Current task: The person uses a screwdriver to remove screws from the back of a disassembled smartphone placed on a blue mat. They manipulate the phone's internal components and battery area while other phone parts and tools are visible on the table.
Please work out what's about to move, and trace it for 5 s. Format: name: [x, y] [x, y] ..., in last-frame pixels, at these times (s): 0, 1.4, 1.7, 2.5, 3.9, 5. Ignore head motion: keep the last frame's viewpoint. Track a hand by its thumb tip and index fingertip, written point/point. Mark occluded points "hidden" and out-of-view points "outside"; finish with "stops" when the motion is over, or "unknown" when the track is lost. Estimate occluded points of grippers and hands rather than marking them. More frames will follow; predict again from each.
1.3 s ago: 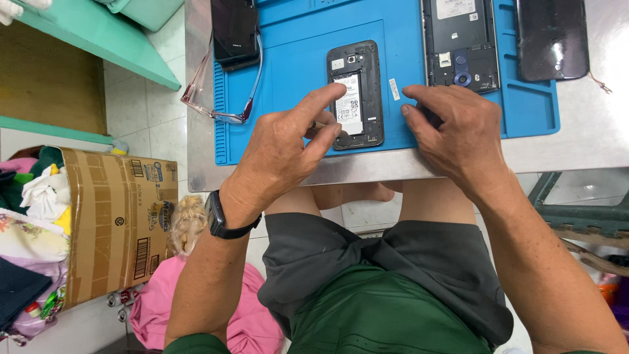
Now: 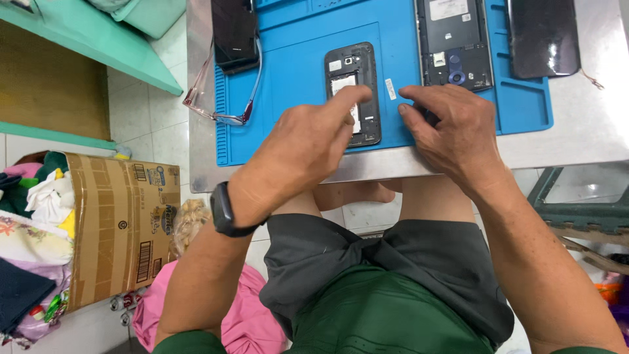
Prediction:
left hand: [343, 126]/[368, 97] [359, 115]/[343, 83] [350, 118]/[345, 84] [331, 130]/[356, 88] [345, 113]/[347, 95] [344, 114]/[347, 97]

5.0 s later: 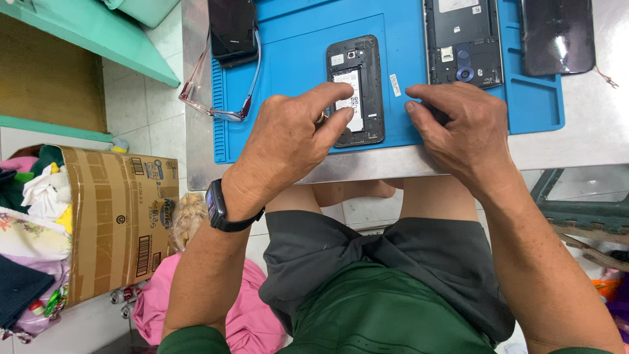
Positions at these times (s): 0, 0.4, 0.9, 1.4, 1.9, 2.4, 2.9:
small precision screwdriver: [323, 118] [323, 113] outside outside outside [251, 104] [298, 135]
left hand: [347, 113]/[350, 95] [345, 104]/[346, 84] outside outside outside [261, 94]/[257, 60] [304, 128]/[308, 98]
right hand: [414, 100]/[410, 89] [406, 103]/[406, 85] [394, 10]/outside outside outside outside [418, 87]/[420, 52]

